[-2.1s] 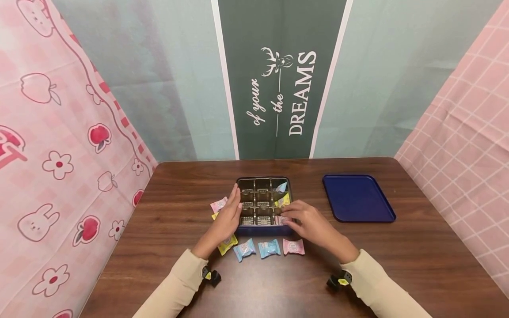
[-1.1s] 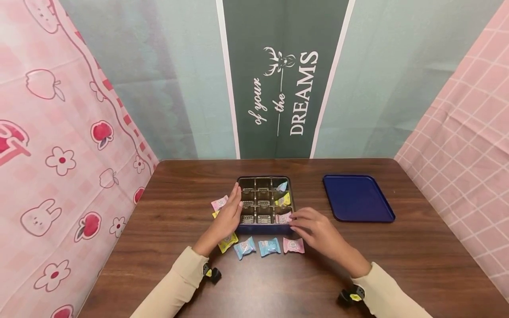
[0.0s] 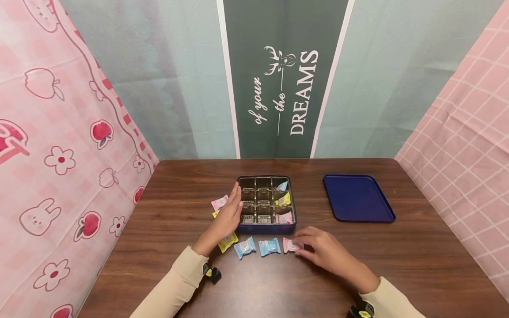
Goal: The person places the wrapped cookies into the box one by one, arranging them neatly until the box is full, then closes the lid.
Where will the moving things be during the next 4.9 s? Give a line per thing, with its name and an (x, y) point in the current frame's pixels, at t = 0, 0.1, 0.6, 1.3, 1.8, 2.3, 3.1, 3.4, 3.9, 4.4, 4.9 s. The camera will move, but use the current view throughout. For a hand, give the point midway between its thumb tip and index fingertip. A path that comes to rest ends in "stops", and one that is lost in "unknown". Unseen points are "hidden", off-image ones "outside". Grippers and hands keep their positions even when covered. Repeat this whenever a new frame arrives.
pink wrapped cookie: (292, 246) (292, 246) (292, 246) (293, 245) (293, 245) (292, 246) (290, 242) (288, 239) (286, 234) (280, 229) (279, 226)
right hand: (300, 251) (300, 251) (297, 247) (298, 247) (298, 248) (299, 250) (296, 245) (294, 243) (291, 237) (287, 232) (285, 230)

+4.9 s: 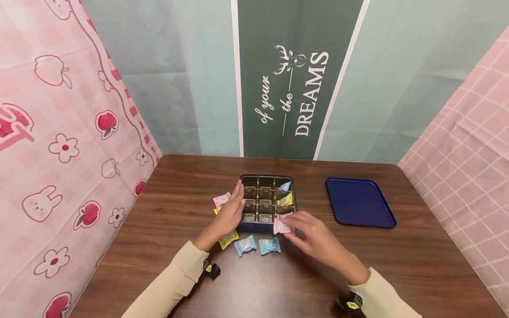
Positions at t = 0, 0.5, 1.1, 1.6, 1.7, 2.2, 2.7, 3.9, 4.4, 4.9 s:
pink wrapped cookie: (282, 226) (282, 221) (280, 217) (278, 214) (278, 213) (275, 212) (272, 213) (268, 212) stops
right hand: (288, 231) (288, 225) (285, 220) (283, 216) (282, 216) (281, 215) (278, 215) (274, 214) stops

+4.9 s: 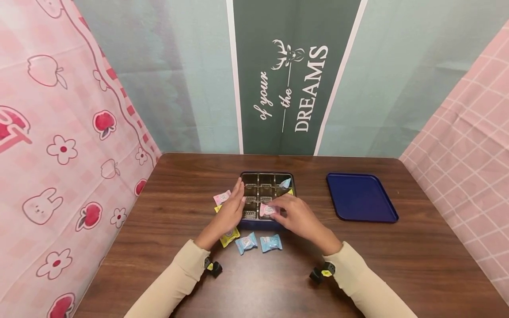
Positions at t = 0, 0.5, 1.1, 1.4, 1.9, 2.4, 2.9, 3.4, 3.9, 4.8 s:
right hand: (273, 212) (272, 214) (271, 215) (271, 215) (271, 214) (272, 215) (272, 216) (271, 221) (273, 230) (275, 241)

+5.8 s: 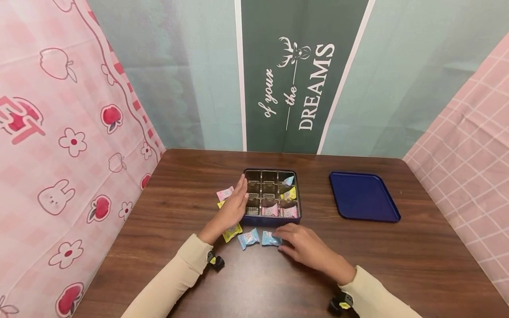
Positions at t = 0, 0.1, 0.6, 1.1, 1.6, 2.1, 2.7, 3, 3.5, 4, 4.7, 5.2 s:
blue wrapped cookie: (272, 238) (272, 238) (271, 239) (272, 240) (272, 240) (272, 239) (272, 240) (271, 237) (271, 230) (272, 221) (272, 203) (271, 192)
right hand: (280, 244) (280, 244) (276, 242) (277, 242) (277, 242) (277, 243) (276, 243) (277, 241) (278, 234) (278, 225) (278, 204) (277, 193)

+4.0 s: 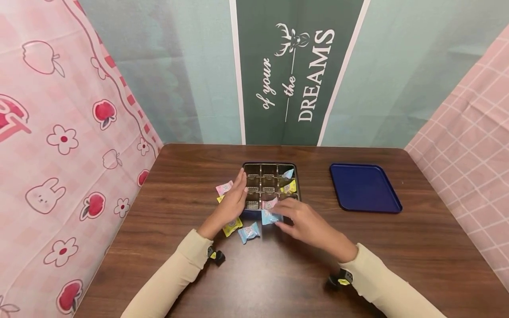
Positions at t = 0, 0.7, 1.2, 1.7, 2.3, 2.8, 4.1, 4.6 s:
blue wrapped cookie: (271, 216) (271, 198) (270, 186) (271, 178) (271, 172) stops
right hand: (277, 220) (277, 198) (277, 187) (277, 179) (276, 172) stops

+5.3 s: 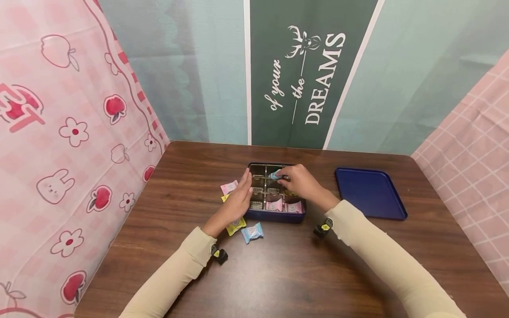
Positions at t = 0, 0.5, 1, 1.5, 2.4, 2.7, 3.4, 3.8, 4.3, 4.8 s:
right hand: (282, 179) (281, 187) (278, 196) (276, 206) (264, 233) (261, 236) (261, 240) (262, 240) (262, 241) (262, 235)

